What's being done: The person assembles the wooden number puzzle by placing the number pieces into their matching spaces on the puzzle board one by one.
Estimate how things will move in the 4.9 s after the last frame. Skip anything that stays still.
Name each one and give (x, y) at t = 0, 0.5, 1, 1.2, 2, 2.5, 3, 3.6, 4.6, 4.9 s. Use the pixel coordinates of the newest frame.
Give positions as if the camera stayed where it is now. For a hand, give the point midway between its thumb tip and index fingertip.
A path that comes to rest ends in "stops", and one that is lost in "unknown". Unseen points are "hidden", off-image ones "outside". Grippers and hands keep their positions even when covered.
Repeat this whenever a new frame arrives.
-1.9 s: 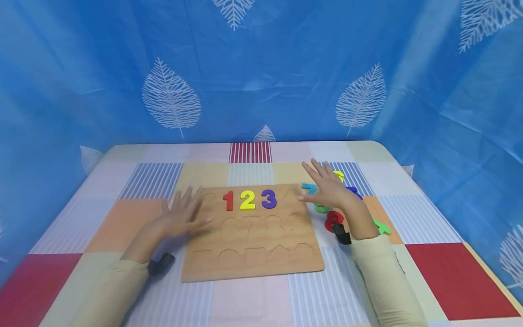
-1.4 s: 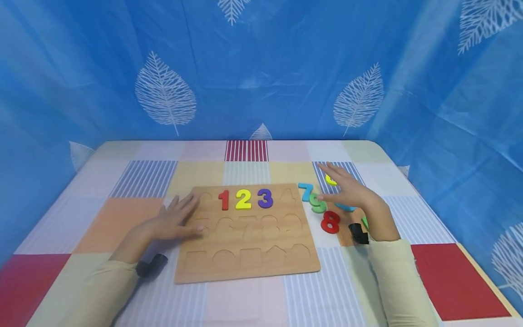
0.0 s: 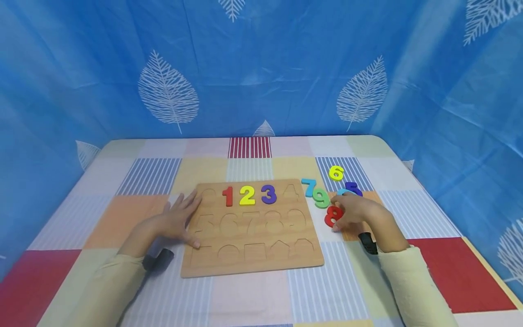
red number 8 piece: (333, 216) (335, 215) (325, 206) (317, 206) (286, 208) (274, 216) (274, 218) stops
right hand: (333, 217) (335, 220) (325, 210) (318, 209) (286, 211) (273, 219) (273, 221) (273, 223) (276, 221) (287, 206)

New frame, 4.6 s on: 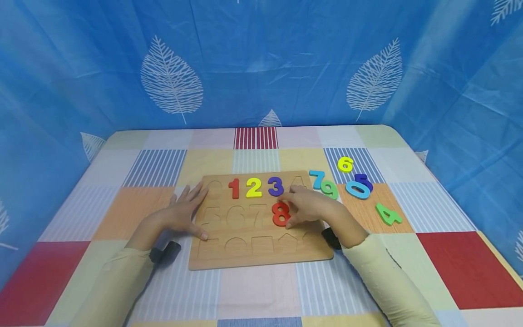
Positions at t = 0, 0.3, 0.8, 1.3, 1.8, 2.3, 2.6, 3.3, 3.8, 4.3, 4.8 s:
light blue number 7 piece: (317, 178) (317, 178) (317, 178) (317, 178) (317, 182) (318, 183) (318, 183) (316, 178) (298, 182) (276, 194) (267, 202)
right hand: (283, 215) (295, 200) (319, 178) (318, 180) (318, 183) (318, 184) (319, 184) (316, 178) (297, 182) (275, 194) (265, 204)

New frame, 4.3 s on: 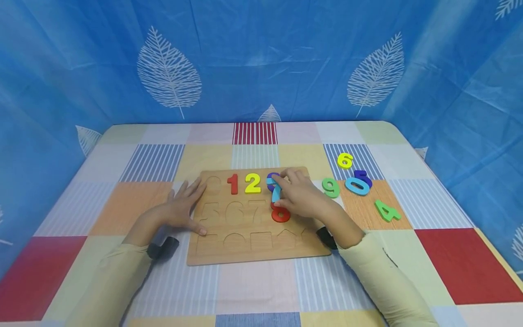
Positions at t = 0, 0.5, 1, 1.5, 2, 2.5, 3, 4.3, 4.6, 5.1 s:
light blue number 7 piece: (275, 190) (266, 198) (261, 208) stops
right hand: (274, 190) (265, 200) (259, 211) (257, 214) (256, 214) (262, 211) (275, 204) (328, 187) stops

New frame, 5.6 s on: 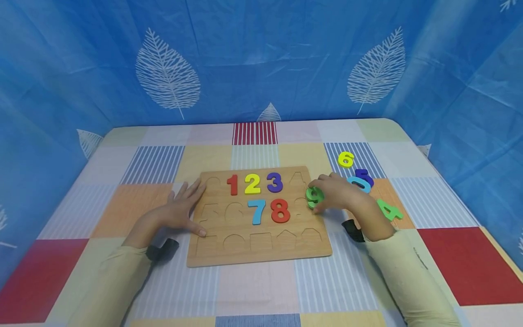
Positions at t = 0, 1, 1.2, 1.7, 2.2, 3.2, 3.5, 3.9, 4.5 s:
green number 9 piece: (315, 197) (303, 208) stops
light blue number 0 piece: (360, 183) (360, 183) (360, 183) (360, 183) (360, 183) (356, 185) (357, 185) (353, 188) (345, 192)
right hand: (313, 200) (304, 212) (303, 212) (302, 212) (301, 211) (349, 188) (354, 187) (353, 189) (348, 194)

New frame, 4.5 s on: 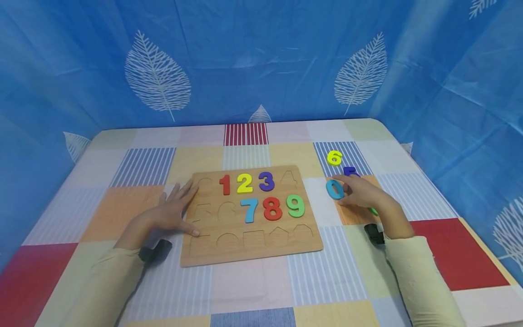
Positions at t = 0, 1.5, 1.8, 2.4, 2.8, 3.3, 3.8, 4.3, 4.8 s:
light blue number 0 piece: (334, 189) (319, 184) (302, 179) (225, 171) (199, 180) (200, 187) (201, 187) stops
right hand: (337, 191) (318, 185) (300, 180) (223, 173) (196, 179) (200, 189) stops

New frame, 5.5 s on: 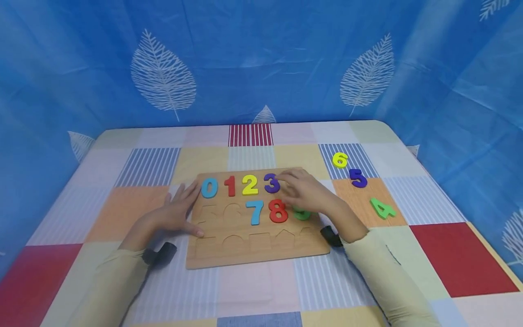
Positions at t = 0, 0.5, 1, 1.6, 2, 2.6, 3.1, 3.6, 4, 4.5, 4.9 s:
green number 4 piece: (382, 209) (383, 209) (384, 208) (369, 205) (364, 204) (347, 194) (308, 177) (295, 180) stops
right hand: (280, 190) (352, 200) (382, 209) (367, 204) (364, 204) (350, 195) (313, 179) (298, 182) (297, 181) (300, 181) (318, 179)

